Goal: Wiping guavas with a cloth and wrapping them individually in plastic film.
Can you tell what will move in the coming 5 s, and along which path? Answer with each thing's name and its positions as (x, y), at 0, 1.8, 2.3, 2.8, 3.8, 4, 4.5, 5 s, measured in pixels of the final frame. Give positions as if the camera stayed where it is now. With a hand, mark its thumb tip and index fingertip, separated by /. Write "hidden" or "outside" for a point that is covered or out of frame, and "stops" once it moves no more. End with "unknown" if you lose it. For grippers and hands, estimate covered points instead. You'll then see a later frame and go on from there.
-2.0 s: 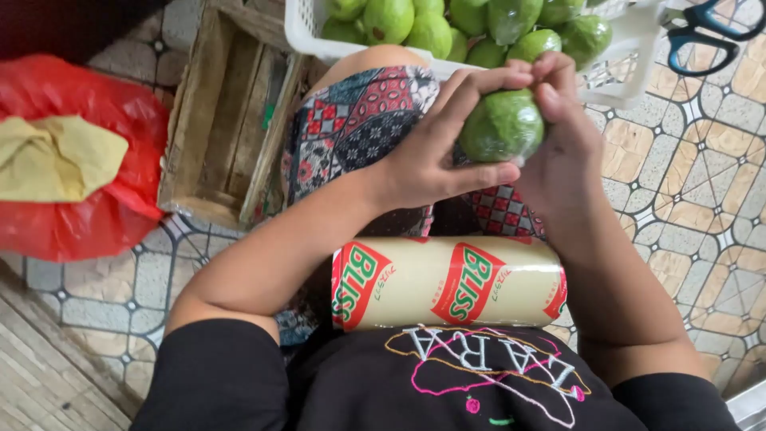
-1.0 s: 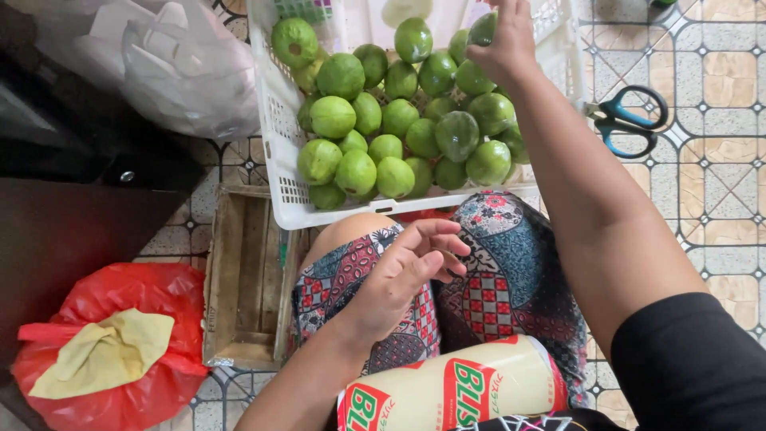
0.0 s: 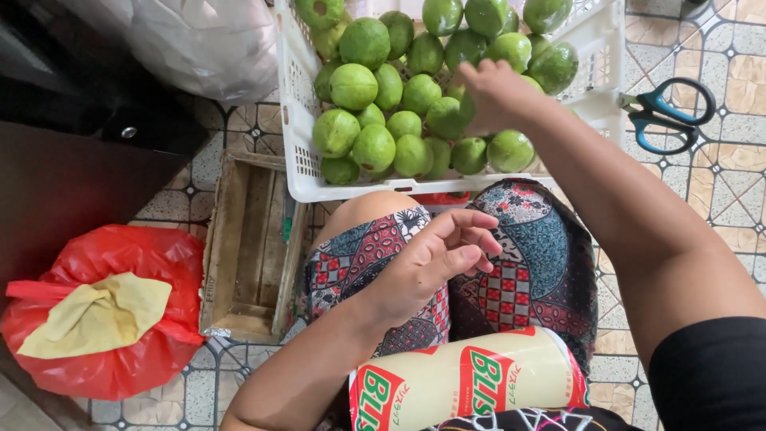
green guava: (446, 117) (501, 103) (497, 160) (491, 257) (225, 289) (137, 343) outside (93, 327)
yellow cloth: (98, 315) (98, 315) (119, 308) (84, 322) (174, 365) (200, 294) outside (238, 386)
left hand: (473, 253)/(492, 223) (509, 325)/(531, 274) (124, 313)/(154, 320) (50, 350)/(35, 336) outside/(129, 354) (135, 365)/(140, 308) (196, 377)/(147, 374) (198, 314)/(234, 299)
right hand: (473, 137)/(459, 80) (506, 144)/(492, 86) unknown

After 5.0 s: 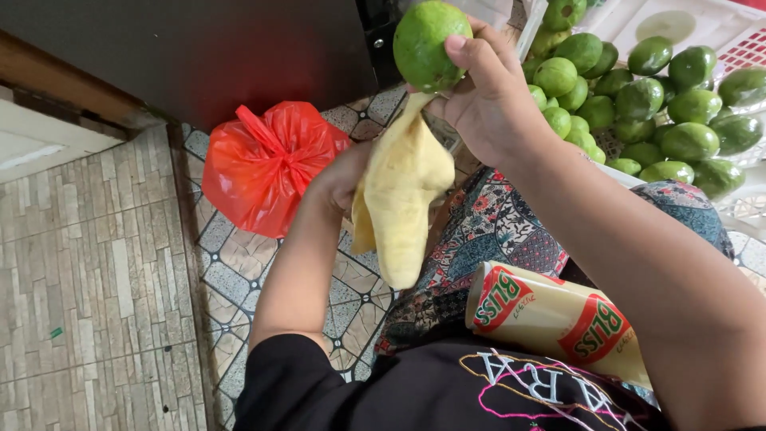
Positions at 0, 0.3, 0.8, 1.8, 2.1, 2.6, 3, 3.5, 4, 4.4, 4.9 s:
green guava: (432, 46) (453, 46) (384, 138) (410, 132) (369, 148) (383, 151) (374, 169) (394, 146) (617, 144) outside outside
yellow cloth: (403, 192) (388, 178) (406, 167) (381, 152) (398, 172) (368, 154) (354, 162) (388, 173) (260, 142) (357, 154) (357, 154)
left hand: (387, 146)/(403, 160) (364, 126)/(400, 132) (341, 120)/(388, 111) (329, 134)/(366, 111) (331, 124)/(386, 116) (347, 133)/(372, 121) (312, 139)/(346, 123) (352, 151)/(381, 133) (241, 112)/(242, 113) (517, 349)/(551, 299) (559, 349)/(603, 276)
right hand: (458, 49)/(441, 15) (456, 56)/(472, 16) (395, 157)/(394, 109) (415, 156)/(412, 100) (423, 120)/(411, 108) (394, 147)/(383, 113) (390, 200)/(372, 138) (400, 147)/(384, 125) (723, 122)/(639, 106) outside/(758, 199) outside

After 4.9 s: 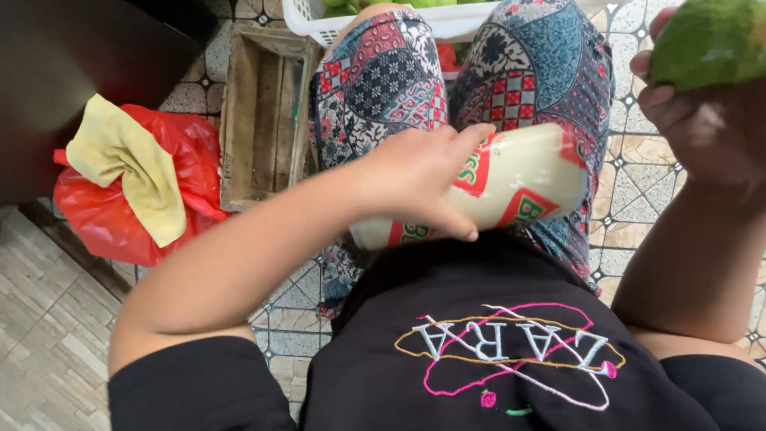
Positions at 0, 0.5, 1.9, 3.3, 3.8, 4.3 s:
green guava: (711, 43) (682, 68) (595, 84) (532, 130) (524, 175) (513, 177)
Bliss plastic film roll: (469, 188) (477, 219) (475, 219) (479, 218) (477, 216) (473, 212)
left hand: (467, 242)/(483, 140) (468, 243)/(472, 186) (403, 220)/(415, 199) (440, 215)/(408, 218) (427, 192)/(419, 193) (422, 192)/(445, 161)
right hand: (757, 46)/(695, 12) (733, 80)/(669, 37) (655, 75)/(578, 32) (572, 130)/(494, 96) (566, 189)/(484, 156) (536, 205)/(470, 150)

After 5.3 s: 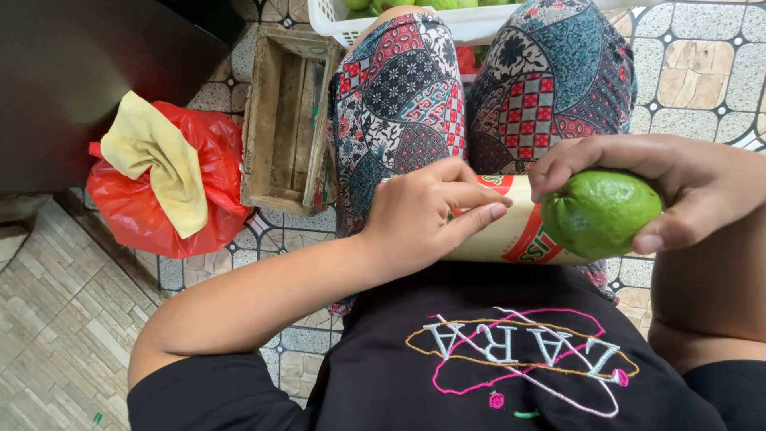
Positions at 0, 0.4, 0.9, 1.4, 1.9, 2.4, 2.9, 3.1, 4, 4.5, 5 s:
green guava: (601, 212) (670, 328) (491, 194) (509, 229) (501, 220) (500, 221) (489, 218) (482, 221) (502, 217) (522, 246) (509, 230)
left hand: (494, 209)/(497, 205) (501, 290)/(522, 286) (522, 272)/(539, 267) (537, 205)/(545, 194) (518, 176)/(513, 178) (512, 181)/(512, 181) (493, 175)/(496, 182) (485, 173)/(488, 184) (497, 274)/(495, 151) (537, 299)/(534, 199) (523, 257)/(487, 184)
right hand: (644, 246)/(557, 190) (744, 385)/(598, 298) (513, 210)/(458, 173) (532, 173)/(505, 176) (579, 181)/(535, 149) (595, 177)/(585, 188) (560, 203)/(558, 182) (468, 261)/(455, 224) (492, 253)/(503, 161) (536, 266)/(545, 144) (519, 281)/(486, 211)

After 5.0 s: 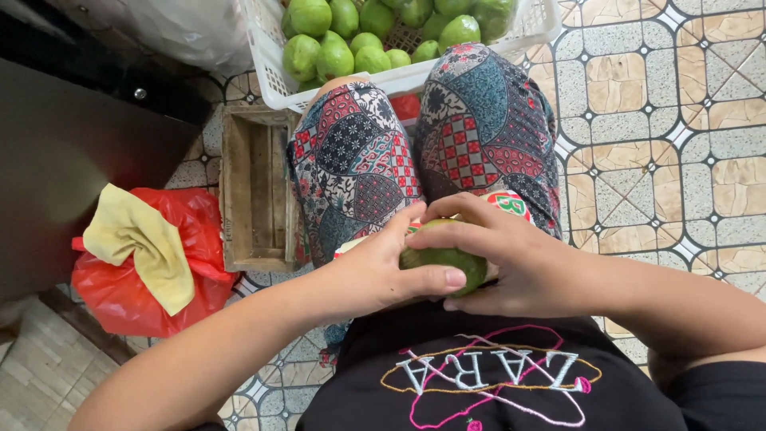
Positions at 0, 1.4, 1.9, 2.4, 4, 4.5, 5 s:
green guava: (444, 256) (435, 208) (430, 199) (418, 192) (337, 85) (408, 72) (395, 75)
blue and black scissors: hidden hidden hidden (612, 201) (473, 46) (513, 16) outside
left hand: (451, 281)/(425, 215) (461, 253)/(452, 183) (454, 242)/(446, 164) (444, 232)/(429, 157) (378, 146)/(346, 19) (424, 73)/(410, 32) (403, 68)/(402, 52)

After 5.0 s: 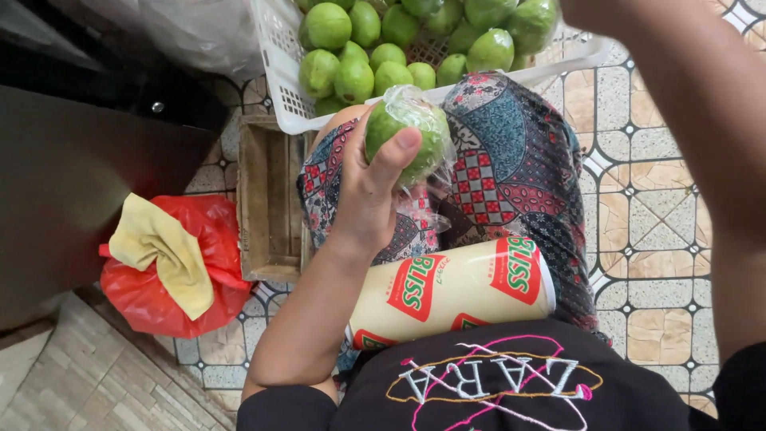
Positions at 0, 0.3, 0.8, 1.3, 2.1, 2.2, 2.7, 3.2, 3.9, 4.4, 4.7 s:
green guava: (406, 135) (370, 136) (383, 142) (382, 154) (396, 140) (402, 137) (349, 139) (417, 163) (431, 173) (418, 169) (423, 178)
blue and black scissors: (577, 37) (612, 14) stops
left hand: (411, 135)/(414, 107) (380, 146)/(360, 95) (412, 159)/(364, 98) (391, 172)/(366, 115) (438, 168)/(390, 99) (432, 157)/(401, 102) (336, 139)/(339, 101) (467, 188)/(404, 119) (461, 188)/(431, 121) (451, 182)/(415, 121) (459, 197)/(420, 132)
right hand: (510, 3)/outside (442, 120)/(431, 140) (471, 66)/(468, 76) (435, 65)/(440, 69) (402, 74)/(428, 77) (425, 65)/(417, 65) (408, 158)/(419, 173) (453, 228)/(432, 106) (454, 167)/(457, 149) (514, 139)/(525, 111) (521, 142)/(518, 135)

